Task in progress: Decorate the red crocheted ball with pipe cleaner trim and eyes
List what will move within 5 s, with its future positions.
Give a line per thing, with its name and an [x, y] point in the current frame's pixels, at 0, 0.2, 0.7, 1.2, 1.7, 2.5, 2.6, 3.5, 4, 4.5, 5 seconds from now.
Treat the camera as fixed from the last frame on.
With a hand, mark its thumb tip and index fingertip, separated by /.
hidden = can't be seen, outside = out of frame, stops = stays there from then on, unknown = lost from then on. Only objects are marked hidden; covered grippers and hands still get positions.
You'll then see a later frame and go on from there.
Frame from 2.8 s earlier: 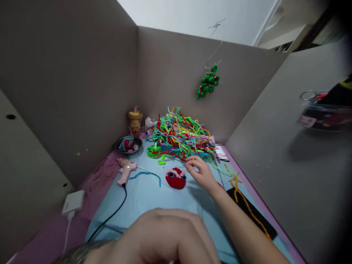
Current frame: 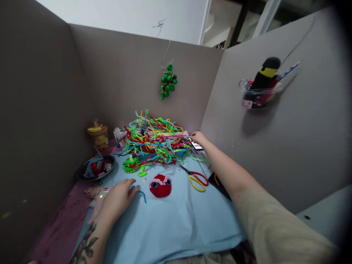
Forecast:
tangled pile of colorful pipe cleaners: [155, 139] [155, 139] [155, 139] [155, 139] [155, 139] [155, 139] [156, 136] [163, 136] [153, 145] [157, 141] [158, 139]
left hand: [136, 187]/[136, 183] [136, 187]/[136, 183] [137, 187]/[137, 183] [138, 187]/[138, 183] [138, 188]/[139, 184] [126, 194]/[134, 191] [125, 196]/[134, 192] [128, 195]/[134, 194] [131, 191]/[135, 188] [136, 176]/[135, 172] [133, 154]/[132, 153]

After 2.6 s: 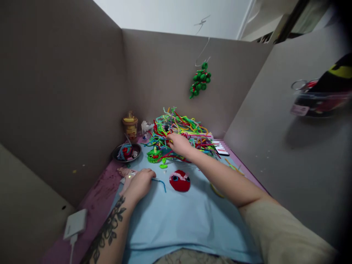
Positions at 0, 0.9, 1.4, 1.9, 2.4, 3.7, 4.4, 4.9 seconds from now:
tangled pile of colorful pipe cleaners: [179, 133] [185, 133] [175, 140] [181, 137] [182, 135] [181, 132] stops
bent blue pipe cleaner: hidden hidden hidden hidden hidden hidden [144, 128] [136, 130]
left hand: [149, 180]/[156, 179] [151, 180]/[156, 181] [155, 177]/[157, 176] [161, 164]/[159, 161] [158, 145]/[157, 144] unknown
right hand: [170, 143]/[167, 140] [195, 123]/[195, 124] [182, 135]/[182, 137] [182, 155]/[175, 152] [179, 151]/[176, 139] [182, 134]/[178, 129] [178, 144]/[176, 137] [182, 149]/[179, 149]

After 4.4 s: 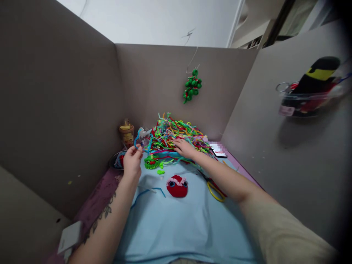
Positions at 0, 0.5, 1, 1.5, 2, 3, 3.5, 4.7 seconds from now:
bent blue pipe cleaner: [138, 136] [131, 139] [162, 160] [170, 158] [171, 158] hidden hidden hidden
left hand: [143, 147]/[140, 145] [138, 152]/[133, 151] [163, 172]/[160, 166] [148, 184]/[147, 185] [154, 187]/[150, 186] [169, 137]/[169, 137] [184, 138]/[186, 133] [165, 133]/[167, 135]
right hand: [175, 149]/[172, 143] [177, 155]/[174, 155] [170, 160]/[166, 157] [174, 159]/[172, 158] [172, 163]/[170, 161] [190, 133]/[182, 134] [183, 127]/[181, 122] [186, 135]/[183, 135]

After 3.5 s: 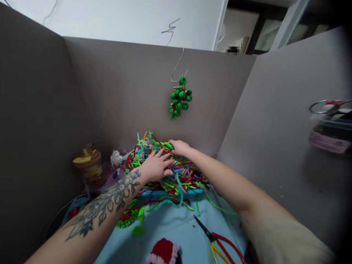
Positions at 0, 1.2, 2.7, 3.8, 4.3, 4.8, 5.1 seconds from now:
mint green pipe cleaner: hidden hidden hidden hidden [141, 142] [106, 111] [190, 144]
left hand: [173, 173]/[175, 162] [147, 163]/[150, 164] [141, 158]/[146, 155] [147, 149]/[145, 147] [132, 139]/[133, 141] [123, 144]/[119, 145] [164, 162]/[166, 168]
right hand: [172, 150]/[169, 143] [176, 165]/[171, 164] [189, 137]/[188, 140] [173, 157]/[166, 152] [176, 156]/[168, 151] [158, 159]/[158, 146] [177, 137]/[172, 143]

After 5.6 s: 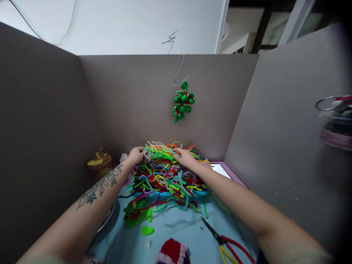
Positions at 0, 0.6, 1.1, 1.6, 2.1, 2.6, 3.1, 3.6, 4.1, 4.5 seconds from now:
mint green pipe cleaner: [168, 150] [173, 152] [186, 138] [179, 248] outside outside outside outside outside outside
mint green pipe cleaner: [145, 152] [135, 143] [148, 135] outside outside outside outside outside outside [170, 240]
left hand: [148, 153]/[145, 152] [128, 136]/[132, 142] [140, 126]/[144, 131] [177, 253]/outside outside outside outside outside outside [114, 237]/[114, 247]
right hand: [174, 156]/[172, 151] [175, 157]/[174, 153] [181, 148]/[179, 146] [170, 258]/outside outside outside outside outside/[199, 259] outside/[200, 259] [217, 245]/[212, 235]

